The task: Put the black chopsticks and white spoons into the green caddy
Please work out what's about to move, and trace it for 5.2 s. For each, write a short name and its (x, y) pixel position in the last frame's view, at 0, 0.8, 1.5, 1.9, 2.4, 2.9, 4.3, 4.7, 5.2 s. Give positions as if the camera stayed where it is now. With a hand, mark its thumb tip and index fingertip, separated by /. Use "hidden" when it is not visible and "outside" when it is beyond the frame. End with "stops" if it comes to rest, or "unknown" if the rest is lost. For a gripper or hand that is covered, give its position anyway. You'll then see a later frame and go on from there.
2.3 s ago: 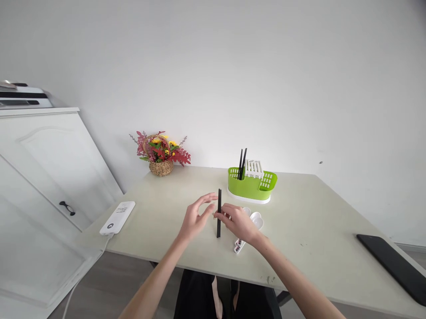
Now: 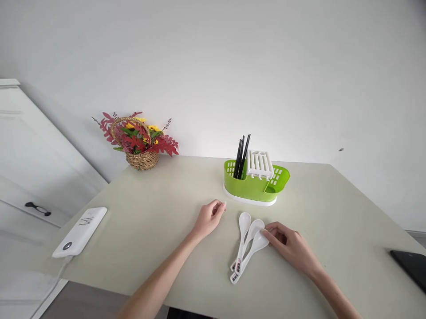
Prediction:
white spoon: (251, 253) (259, 259) (254, 207) (236, 158) (225, 164) (228, 168) (226, 164) stops
white spoon: (242, 237) (245, 244) (239, 253) (239, 251) (239, 248) (239, 249) (231, 237) (225, 227) (209, 218)
left hand: (226, 205)/(225, 215) (245, 236)/(234, 233) (237, 248)/(237, 245) (236, 249)/(237, 244) (238, 252)/(238, 247) (238, 252)/(238, 250) (229, 236)/(228, 233) (229, 226)/(218, 225) (215, 212)/(212, 218)
right hand: (264, 231)/(265, 234) (269, 232)/(276, 243) (269, 183)/(281, 192) (245, 141)/(246, 143) (220, 164)/(221, 163) (217, 159)/(222, 165) (238, 204)/(233, 204) (234, 210)/(231, 208) (223, 201)/(218, 195)

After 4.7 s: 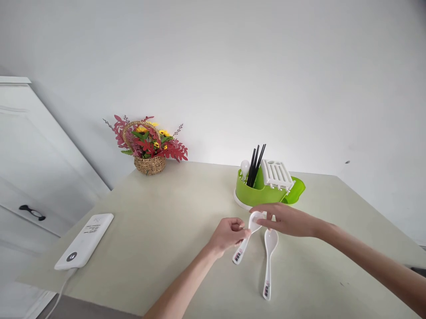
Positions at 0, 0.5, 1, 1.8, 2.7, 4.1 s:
white spoon: (247, 237) (233, 226) (264, 154) (243, 172) (297, 176) (297, 176)
white spoon: (269, 260) (269, 260) (269, 260) (269, 260) (269, 260) (268, 161)
left hand: (251, 235)/(239, 234) (239, 220)/(233, 227) (241, 216)/(234, 226) (239, 217)/(234, 224) (240, 220)/(236, 226) (239, 223)/(233, 228)
right hand: (257, 219)/(251, 216) (251, 209)/(241, 202) (268, 145)/(264, 133) (234, 171)/(236, 170) (260, 200)/(256, 202) (284, 154)/(281, 150)

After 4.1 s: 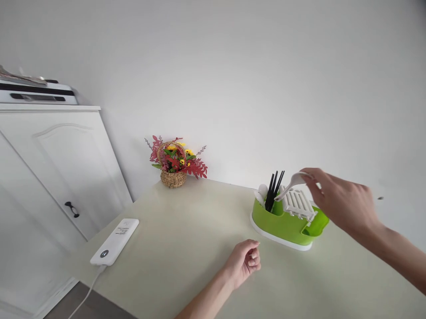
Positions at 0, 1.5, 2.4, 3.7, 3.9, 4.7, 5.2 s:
white spoon: (290, 185) (343, 214) stops
green utensil caddy: (288, 222) (303, 221) (351, 224) stops
left hand: (259, 244)/(253, 249) (261, 243)/(253, 250) (259, 237)/(253, 246) (251, 234)/(252, 214) (257, 238)/(258, 218) (261, 245)/(263, 227) (259, 246)/(262, 229)
right hand: (307, 180)/(303, 176) (300, 218)/(305, 192) (320, 233)/(330, 208) (251, 244)/(254, 223) (254, 245)/(252, 224) (257, 244)/(253, 225) (259, 246)/(253, 229)

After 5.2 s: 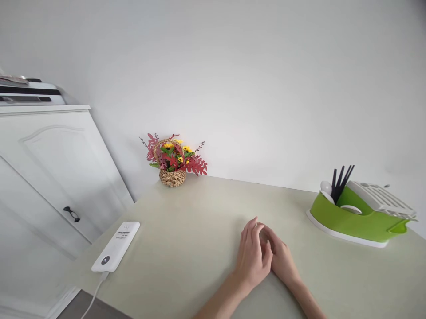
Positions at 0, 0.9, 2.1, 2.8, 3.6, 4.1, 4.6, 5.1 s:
green utensil caddy: (357, 218) (357, 218) (357, 218) (357, 218) (356, 212) (314, 215) (271, 219) (275, 229)
left hand: (265, 244)/(267, 227) (260, 236)/(262, 238) (264, 237)/(263, 240) (264, 238)/(263, 241) (265, 237)/(263, 240) (267, 237)/(265, 240) (239, 221)/(240, 226) (232, 226)/(236, 233)
right hand: (264, 243)/(257, 225) (263, 233)/(260, 222) (292, 223)/(280, 216) (290, 224)/(277, 218) (360, 231)/(378, 222) unknown

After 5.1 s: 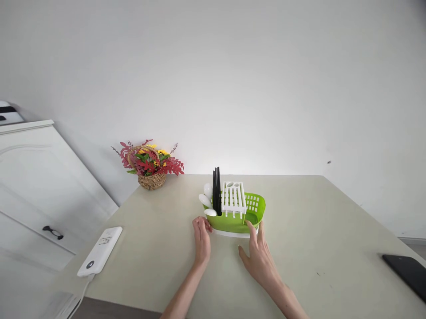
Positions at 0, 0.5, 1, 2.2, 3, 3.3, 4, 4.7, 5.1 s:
black chopsticks: (217, 191) (217, 191) (219, 192) (185, 176) (149, 243) (152, 249) (154, 244) (152, 246) (149, 250)
left hand: (201, 219)/(206, 224) (189, 188)/(185, 188) (229, 172)/(220, 170) (160, 152)/(170, 152) (165, 200)/(166, 207) (164, 207)/(169, 209) (173, 214)/(175, 215) (175, 214)/(176, 211) (176, 211)/(176, 207)
right hand: (244, 245)/(247, 222) (263, 271)/(270, 246) (262, 270)/(265, 248) (261, 273)/(260, 256) stops

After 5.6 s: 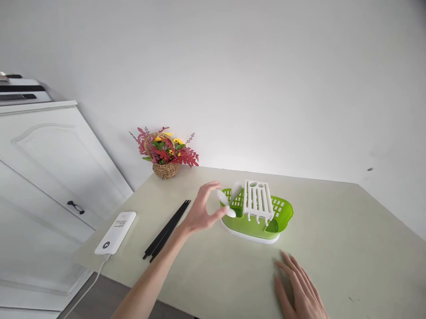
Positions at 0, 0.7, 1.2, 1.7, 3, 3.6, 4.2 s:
white spoon: (235, 191) (235, 191) (233, 189) (229, 190) (231, 194) (229, 192) (208, 171)
white spoon: (223, 198) (226, 195) (228, 193) (226, 192) (229, 196) (228, 193) (208, 173)
white spoon: (230, 213) (229, 206) (228, 199) (227, 196) (228, 199) (228, 195) (208, 176)
left hand: (225, 207)/(224, 188) (237, 208)/(245, 182) (235, 199)/(244, 187) (234, 195)/(237, 188) (237, 197)/(239, 197) (236, 191)/(235, 195) (198, 156)/(198, 163)

